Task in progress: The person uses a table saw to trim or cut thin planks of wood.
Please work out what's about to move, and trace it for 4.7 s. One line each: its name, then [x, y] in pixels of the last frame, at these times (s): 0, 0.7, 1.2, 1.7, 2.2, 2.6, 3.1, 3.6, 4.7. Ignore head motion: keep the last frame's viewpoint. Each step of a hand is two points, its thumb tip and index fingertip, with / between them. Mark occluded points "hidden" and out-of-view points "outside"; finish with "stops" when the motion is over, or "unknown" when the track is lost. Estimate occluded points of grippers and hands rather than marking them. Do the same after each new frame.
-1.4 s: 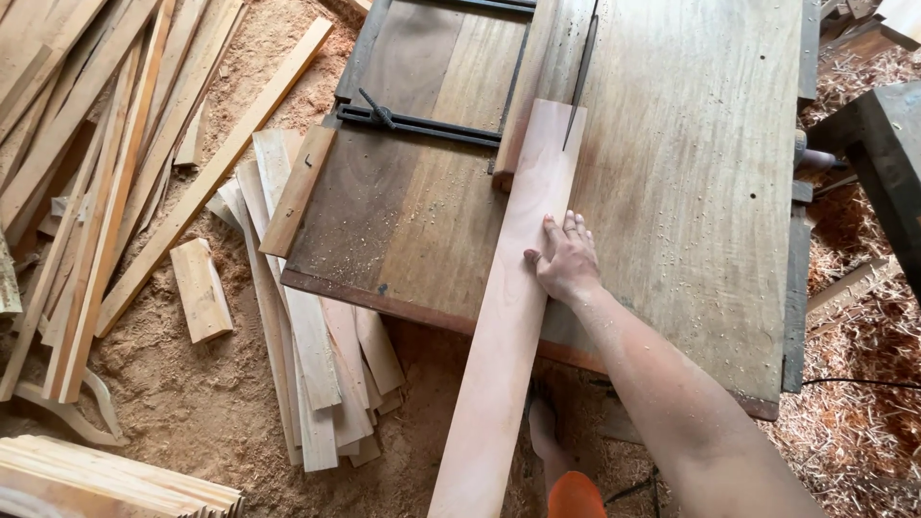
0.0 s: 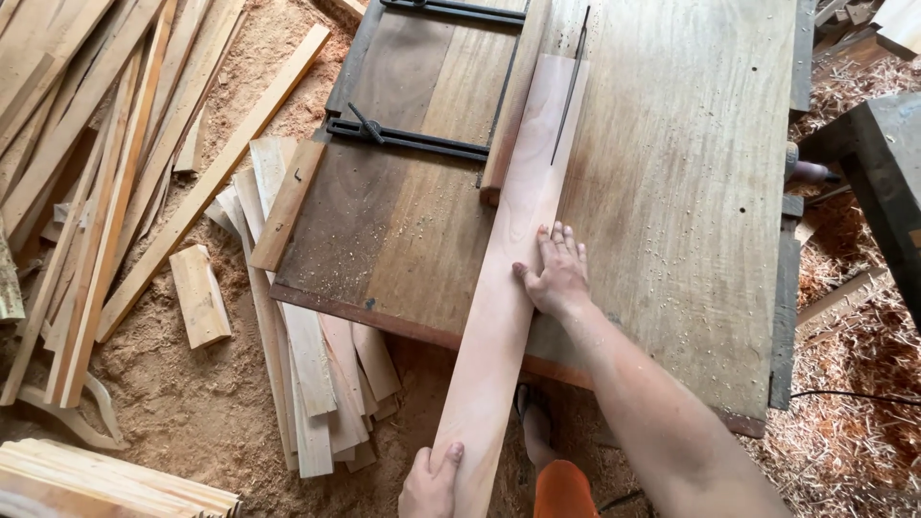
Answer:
pale pinkish wooden plank: [511, 273] [522, 243] [518, 218] [511, 199] [525, 175] [535, 158] [546, 142] [540, 133] [555, 97]
left hand: [457, 443]/[445, 464] [473, 383]/[461, 406] [477, 340]/[456, 355] [468, 351]/[451, 365] [475, 342]/[442, 357] [496, 324]/[491, 294] [500, 303]/[500, 277] [505, 270]/[504, 246] [510, 270]/[509, 221]
right hand: [513, 267]/[545, 227] [517, 292]/[542, 250] [505, 304]/[528, 264] [496, 311]/[523, 265] [510, 278]/[537, 233] [518, 260]/[544, 217] [520, 289]/[540, 251] [523, 263]/[543, 224] [536, 280]/[549, 228]

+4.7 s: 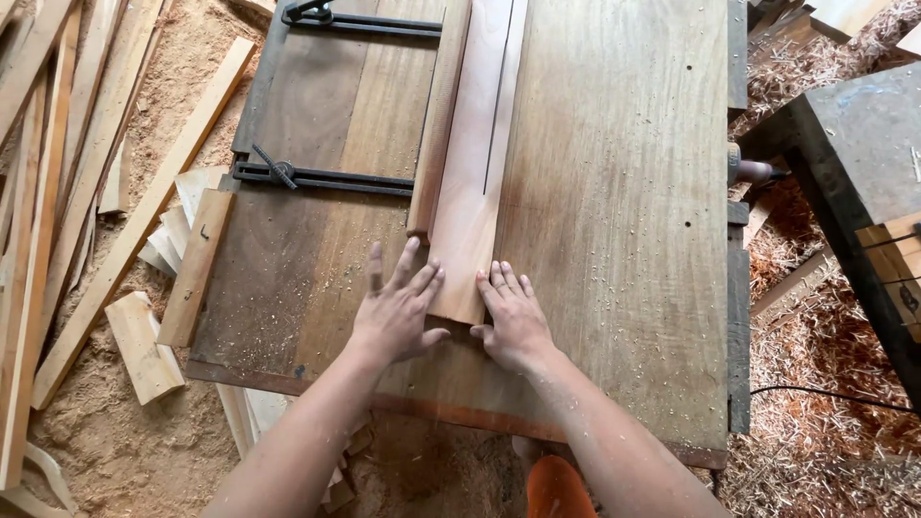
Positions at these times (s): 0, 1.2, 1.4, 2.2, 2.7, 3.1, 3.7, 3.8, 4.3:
pale pinkish wooden plank: [473, 127] [485, 88] [485, 78] [500, 47] [505, 40] [508, 44] outside outside outside
left hand: [444, 323]/[439, 268] [437, 245]/[450, 209] [435, 233]/[452, 203] [464, 236]/[463, 188] [469, 227]/[467, 181] [471, 221]/[470, 177] [488, 101]/[488, 61] [488, 72]/[488, 32] outside
right hand: [476, 328]/[485, 269] [494, 264]/[494, 241] [494, 259]/[496, 236] [504, 241]/[506, 226] [510, 232]/[510, 217] [510, 228]/[510, 215] [631, 128]/[633, 115] [628, 122]/[640, 102] [623, 114]/[647, 105]

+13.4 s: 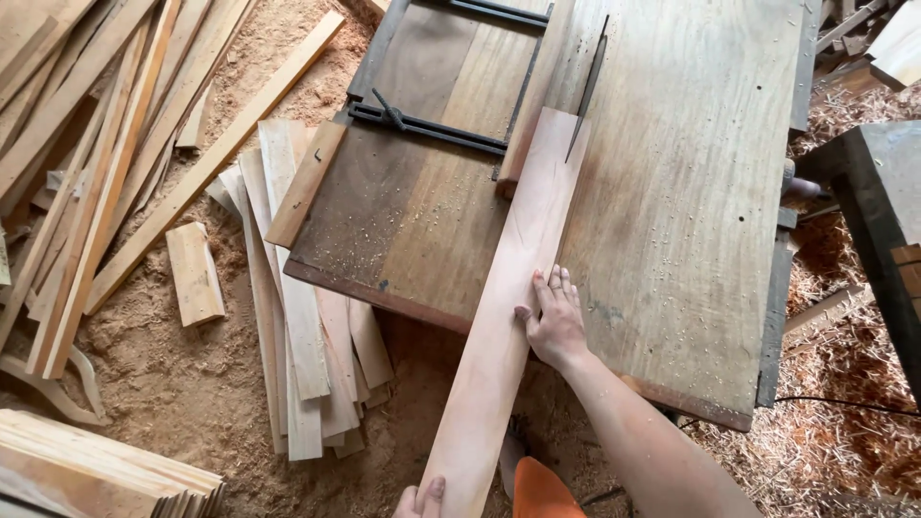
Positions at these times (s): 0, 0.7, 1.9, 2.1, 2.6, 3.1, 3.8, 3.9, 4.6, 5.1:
pale pinkish wooden plank: [504, 317] [512, 289] [536, 238] [533, 235] [541, 218] [549, 200] [552, 185] [553, 179] [557, 168] [563, 159]
left hand: [436, 473]/[427, 498] [450, 435]/[437, 460] [480, 349]/[469, 379] [479, 348]/[465, 376] [480, 381]/[456, 390] [484, 364]/[447, 375] [500, 353]/[488, 325] [504, 347]/[498, 320] [515, 313]/[507, 288] [524, 281]/[516, 258]
right hand: [518, 305]/[541, 269] [526, 273]/[550, 242] [526, 292]/[551, 257] [516, 321]/[542, 281] [526, 292]/[552, 252] [521, 312]/[548, 279] [524, 307]/[548, 272] [526, 302]/[549, 266] [529, 311]/[548, 277] [538, 284]/[555, 249]

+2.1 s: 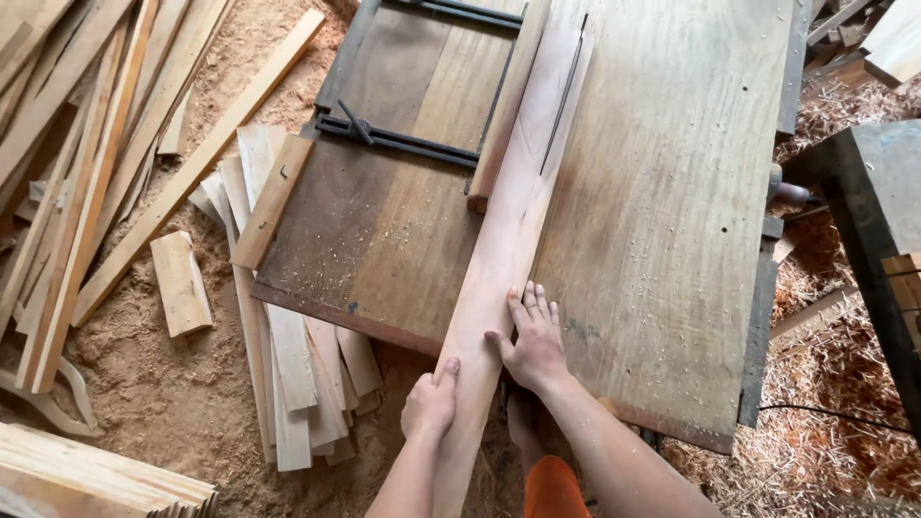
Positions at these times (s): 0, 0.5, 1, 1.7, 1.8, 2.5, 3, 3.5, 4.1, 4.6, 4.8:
pale pinkish wooden plank: [507, 237] [515, 220] [521, 201] [524, 185] [525, 179] [528, 168] [535, 158] [540, 145] [547, 128] [556, 114] [559, 108]
left hand: [453, 356]/[442, 384] [455, 390]/[434, 398] [458, 372]/[423, 384] [475, 361]/[463, 332] [478, 355]/[472, 327] [488, 319]/[481, 293] [498, 286]/[490, 261] [504, 263]/[498, 242] [483, 287]/[494, 240] [486, 232]/[506, 209] [487, 222]/[509, 202]
right hand: [491, 328]/[518, 285] [502, 296]/[528, 254] [495, 318]/[523, 283] [498, 313]/[523, 275] [501, 308]/[524, 270] [504, 317]/[523, 281] [513, 288]/[530, 251] [503, 344]/[528, 283] [514, 304]/[537, 245] [522, 276]/[544, 229] [535, 267]/[546, 247]

